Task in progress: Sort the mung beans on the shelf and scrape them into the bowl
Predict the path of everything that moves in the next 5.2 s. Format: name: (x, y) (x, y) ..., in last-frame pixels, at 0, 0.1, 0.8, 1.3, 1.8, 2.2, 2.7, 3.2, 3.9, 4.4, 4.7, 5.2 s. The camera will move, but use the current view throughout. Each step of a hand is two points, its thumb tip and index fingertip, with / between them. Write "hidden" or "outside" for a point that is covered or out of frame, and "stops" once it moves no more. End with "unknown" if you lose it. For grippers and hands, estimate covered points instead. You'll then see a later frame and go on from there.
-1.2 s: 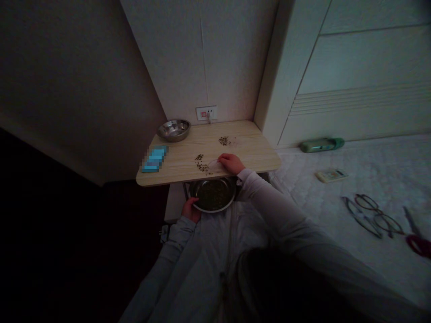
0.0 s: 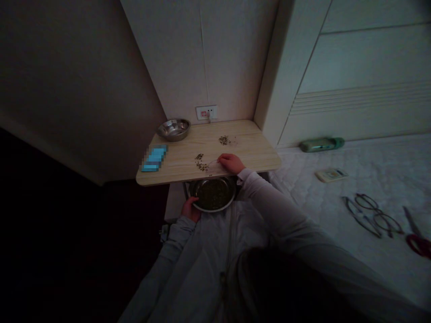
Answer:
right hand: (220, 160)/(217, 163) (219, 161)/(216, 164) (215, 158)/(210, 157) (215, 159)/(210, 159) (215, 160)/(210, 161) (214, 162)/(210, 164) (215, 160)/(211, 160) (215, 160)/(211, 161) stops

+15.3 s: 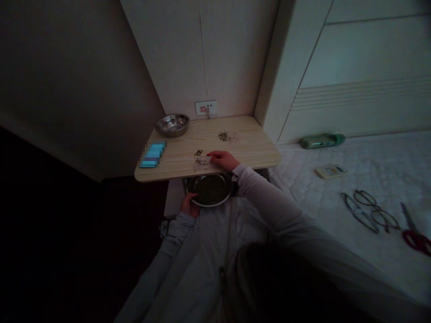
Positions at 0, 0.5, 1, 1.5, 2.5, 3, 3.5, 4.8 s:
small translucent plastic scraper: (204, 161) (205, 161) (209, 153) (207, 155) (206, 158) stops
right hand: (211, 162)/(207, 157) (212, 160)/(207, 158) (216, 153)/(212, 148) (215, 155)/(211, 150) (214, 156)/(211, 153) (214, 156)/(211, 153) stops

